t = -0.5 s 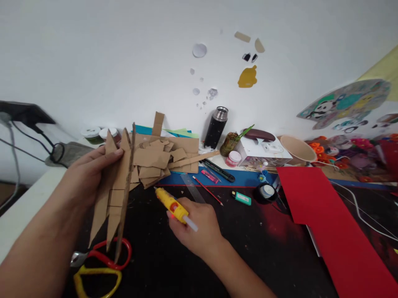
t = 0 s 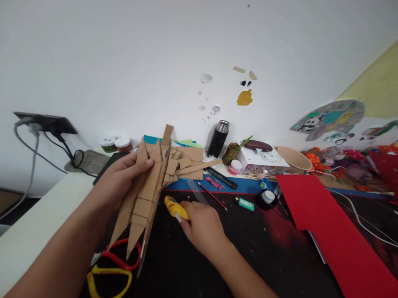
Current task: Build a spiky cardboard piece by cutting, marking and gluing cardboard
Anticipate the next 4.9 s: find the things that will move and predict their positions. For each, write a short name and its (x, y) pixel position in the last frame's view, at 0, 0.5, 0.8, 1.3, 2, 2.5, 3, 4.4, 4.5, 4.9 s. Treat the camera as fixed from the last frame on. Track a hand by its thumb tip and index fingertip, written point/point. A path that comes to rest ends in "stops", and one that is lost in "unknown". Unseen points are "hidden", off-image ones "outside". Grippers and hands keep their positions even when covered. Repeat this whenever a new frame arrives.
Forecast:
yellow hot glue gun: (176, 209) (189, 222) stops
spiky cardboard piece: (144, 197) (162, 206) (174, 215) (179, 212) (180, 215) (177, 219) stops
left hand: (161, 162)/(158, 157) (175, 174)/(171, 174) (187, 184)/(181, 184) (190, 185)/(183, 189) (191, 188)/(184, 191) (192, 189)/(186, 195) (192, 191)/(187, 197) (190, 192)/(179, 202) (190, 193)/(180, 202) (190, 192)/(184, 201)
right hand: (180, 217)/(179, 206) (185, 201)/(182, 206) (197, 190)/(196, 198) (200, 190)/(199, 195) (198, 192)/(198, 198) (196, 193)/(198, 200) stops

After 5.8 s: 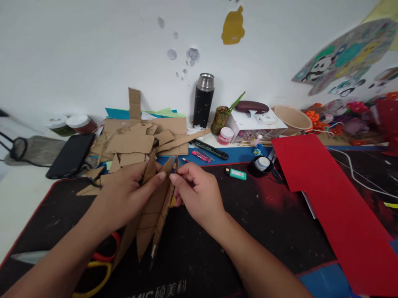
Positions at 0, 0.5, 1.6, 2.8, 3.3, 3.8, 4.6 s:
spiky cardboard piece: (150, 212) (145, 222) (143, 224) stops

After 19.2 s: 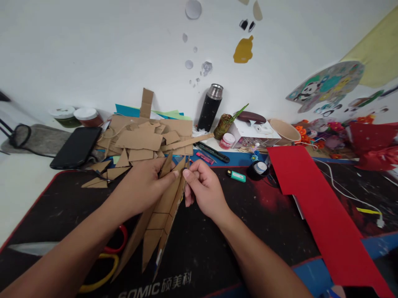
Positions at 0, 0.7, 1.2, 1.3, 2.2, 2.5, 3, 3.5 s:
spiky cardboard piece: (159, 215) (160, 216) (159, 216) (158, 215) (157, 211) (157, 209) stops

